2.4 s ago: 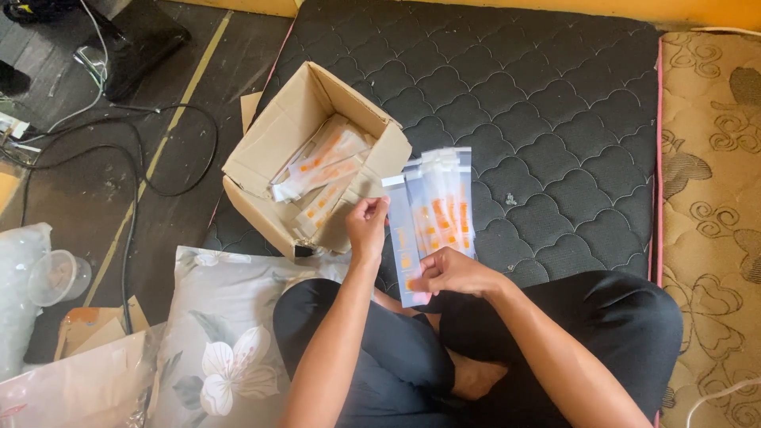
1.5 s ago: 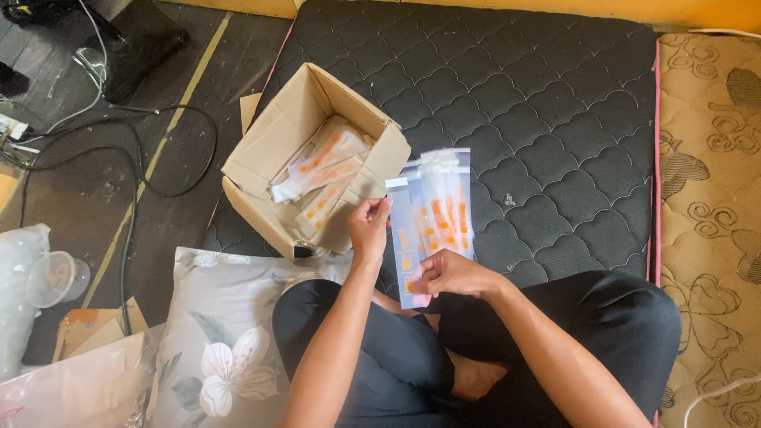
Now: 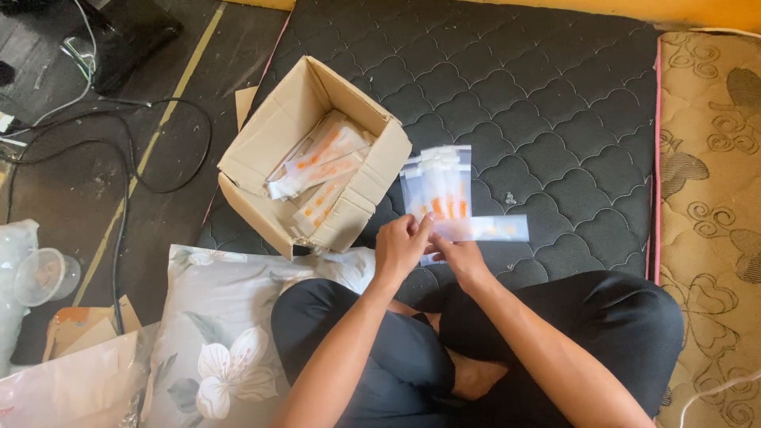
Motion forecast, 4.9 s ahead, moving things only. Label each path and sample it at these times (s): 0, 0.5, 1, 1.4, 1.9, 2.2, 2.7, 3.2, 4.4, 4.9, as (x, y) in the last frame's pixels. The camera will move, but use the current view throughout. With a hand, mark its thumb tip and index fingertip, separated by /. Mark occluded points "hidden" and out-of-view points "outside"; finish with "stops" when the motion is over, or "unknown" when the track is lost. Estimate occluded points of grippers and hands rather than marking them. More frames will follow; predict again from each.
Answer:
clear plastic sleeve with orange print: (473, 228) (457, 208) (426, 199) (424, 201) (424, 203) (425, 193) (435, 196) (426, 195) (443, 227) (429, 250)
left hand: (434, 217)/(417, 241) (389, 214)/(391, 209) (363, 207)/(367, 206) (361, 204)/(365, 207) (364, 206)/(367, 189) (375, 217)/(377, 201) (369, 209)/(374, 197) (361, 208)/(365, 199) (434, 228)/(433, 216) (412, 197)/(411, 196)
right hand: (427, 231)/(428, 233) (453, 211)/(453, 215) (483, 197)/(482, 196) (481, 198)/(481, 195) (482, 205)/(484, 202) (478, 198)/(478, 193) (496, 196)/(495, 192) (485, 187)/(486, 185) (447, 218)/(448, 206) (429, 255)/(435, 253)

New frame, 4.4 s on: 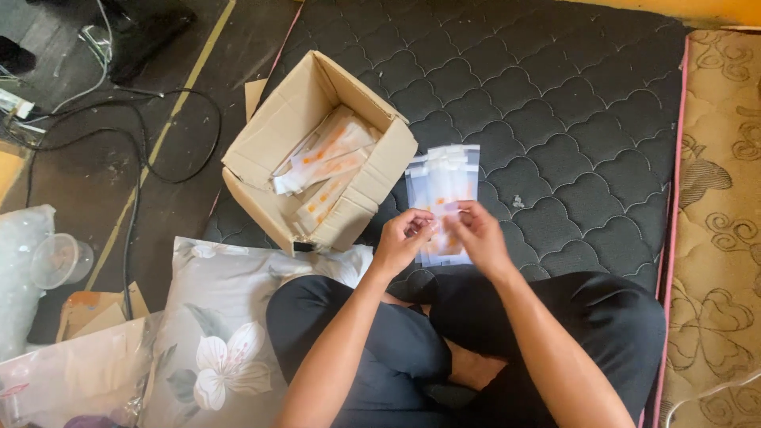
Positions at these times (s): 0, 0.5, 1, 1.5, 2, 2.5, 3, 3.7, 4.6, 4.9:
clear plastic sleeve with orange print: (444, 229) (428, 252) (423, 239) (424, 243) (424, 242) (424, 244) (442, 234) (442, 229) (422, 223) (422, 223)
left hand: (434, 230)/(434, 217) (414, 197)/(413, 196) (408, 186)/(408, 186) (411, 188)/(412, 189) (412, 189)/(413, 189) (411, 189)/(411, 188) (429, 221)/(426, 224) (431, 213)/(433, 214) (410, 192)/(411, 195) (410, 194)/(411, 195)
right hand: (449, 220)/(451, 208) (427, 257)/(434, 256) (426, 274)/(430, 271) (426, 286)/(428, 283) (428, 286)/(428, 284) (426, 286)/(428, 284) (442, 243)/(445, 236) (472, 211)/(442, 218) (431, 264)/(429, 280) (430, 264)/(428, 281)

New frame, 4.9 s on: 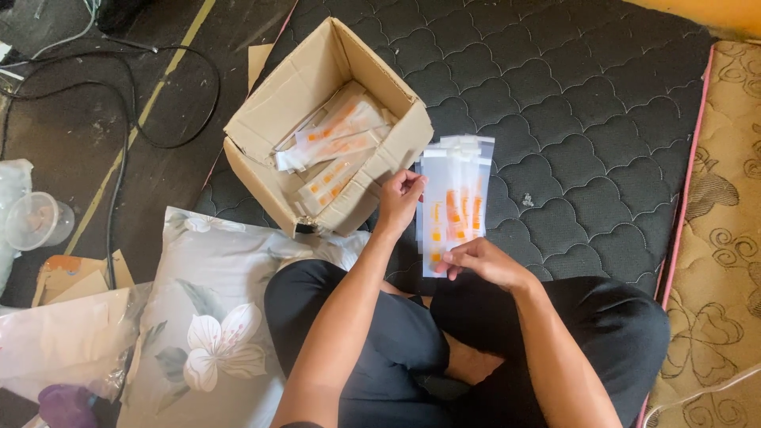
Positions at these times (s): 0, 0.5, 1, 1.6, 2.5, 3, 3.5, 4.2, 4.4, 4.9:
clear plastic sleeve with orange print: (333, 178) (333, 178) (333, 178) (333, 178) (338, 170) (336, 164) (378, 132) (483, 196) (496, 199) (483, 216)
left hand: (423, 180)/(424, 182) (421, 179)/(422, 182) (428, 209)/(420, 193) (432, 197)/(428, 184) (311, 168)/(320, 174) (301, 165)/(293, 170) (340, 147)/(329, 133) (452, 203)/(453, 197) (450, 213)/(446, 200) (435, 220)/(434, 214)
right hand: (442, 255)/(437, 271) (442, 246)/(439, 265) (437, 251)/(441, 252) (435, 249)/(441, 227) (344, 174)/(326, 163) (305, 142)/(313, 139) (381, 134)/(383, 129) (477, 197)/(476, 188) (495, 199)/(493, 193) (477, 212)/(481, 214)

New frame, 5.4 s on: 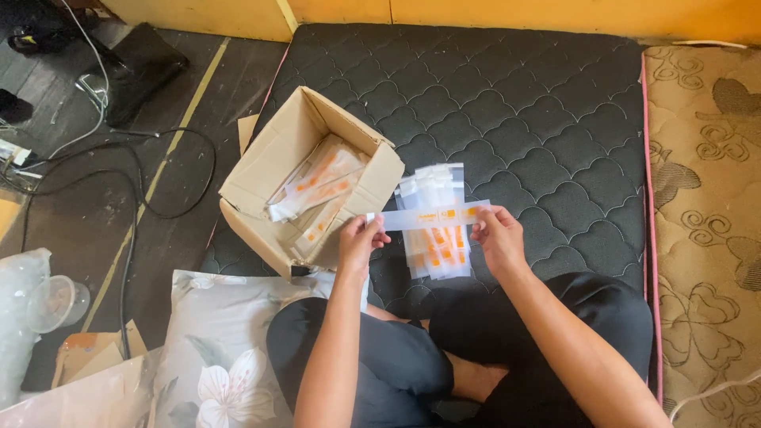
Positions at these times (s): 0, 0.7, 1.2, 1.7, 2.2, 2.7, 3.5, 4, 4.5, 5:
clear plastic sleeve with orange print: (428, 216) (427, 214) (426, 215) (430, 217) (445, 248) (436, 264) (421, 273) (423, 274) (422, 274) (411, 231)
left hand: (382, 219)/(379, 223) (379, 216)/(381, 218) (378, 215)/(378, 218) (384, 221)/(384, 222) (425, 239)/(427, 230) (424, 238)/(425, 234) (401, 222)/(401, 218) (401, 223)/(402, 219) (401, 223)/(402, 219) (374, 224)/(370, 215)
right hand: (477, 211)/(479, 212) (479, 206)/(478, 206) (478, 207)/(478, 207) (474, 207)/(476, 208) (444, 230)/(446, 222) (430, 246)/(433, 238) (429, 311)/(423, 305) (429, 312)/(425, 309) (428, 312)/(425, 310) (444, 255)/(441, 252)

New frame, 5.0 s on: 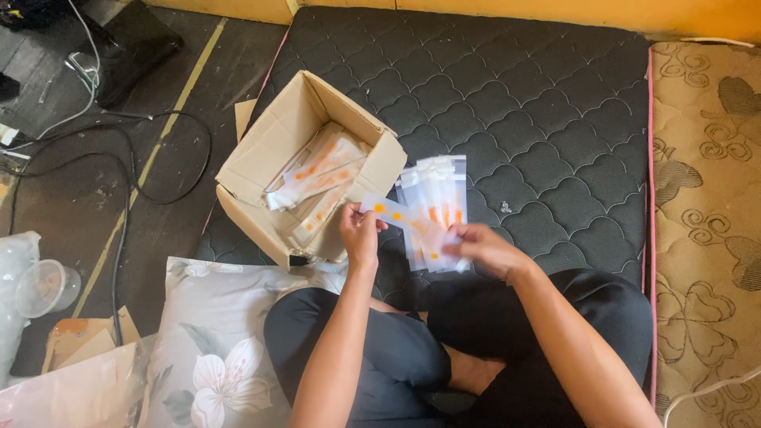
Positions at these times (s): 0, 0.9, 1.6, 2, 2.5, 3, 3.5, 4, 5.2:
clear plastic sleeve with orange print: (413, 224) (461, 219) (447, 206) (447, 206) (446, 206) (448, 206) (460, 235) (434, 246) (420, 223)
left hand: (375, 215)/(370, 206) (420, 232)/(419, 228) (387, 218)/(387, 209) (386, 214)/(386, 207) (386, 214)/(386, 207) (387, 218)/(388, 213) (428, 235)/(431, 227) (410, 220)/(413, 221) (411, 189)/(411, 190)
right hand: (445, 249)/(442, 245) (454, 221)/(457, 224) (481, 203)/(485, 205) (481, 204)/(484, 205) (480, 204)/(485, 207) (482, 203)/(486, 205) (462, 212)/(462, 207) (431, 245)/(431, 238) (424, 279)/(416, 267)

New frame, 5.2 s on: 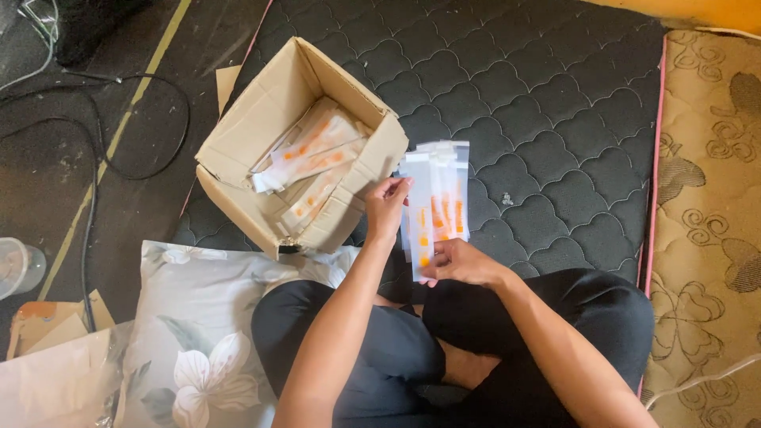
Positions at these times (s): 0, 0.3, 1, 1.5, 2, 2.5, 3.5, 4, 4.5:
clear plastic sleeve with orange print: (420, 218) (420, 218) (417, 214) (440, 216) (434, 222) (416, 227) (415, 228) (451, 184) (483, 212)
left hand: (411, 180)/(411, 180) (410, 182)/(411, 183) (404, 187)/(403, 188) (439, 228)/(433, 222) (430, 199)/(432, 198) (405, 179)/(405, 177) (408, 180)/(408, 178) (406, 183)/(400, 180) (445, 204)/(450, 208)
right hand: (422, 276)/(414, 263) (422, 278)/(415, 265) (424, 262)/(429, 255) (455, 215)/(456, 209) (444, 220)/(435, 210) (433, 237)/(418, 257) (428, 246)/(415, 266) (485, 193)/(494, 186) (456, 209)/(457, 218)

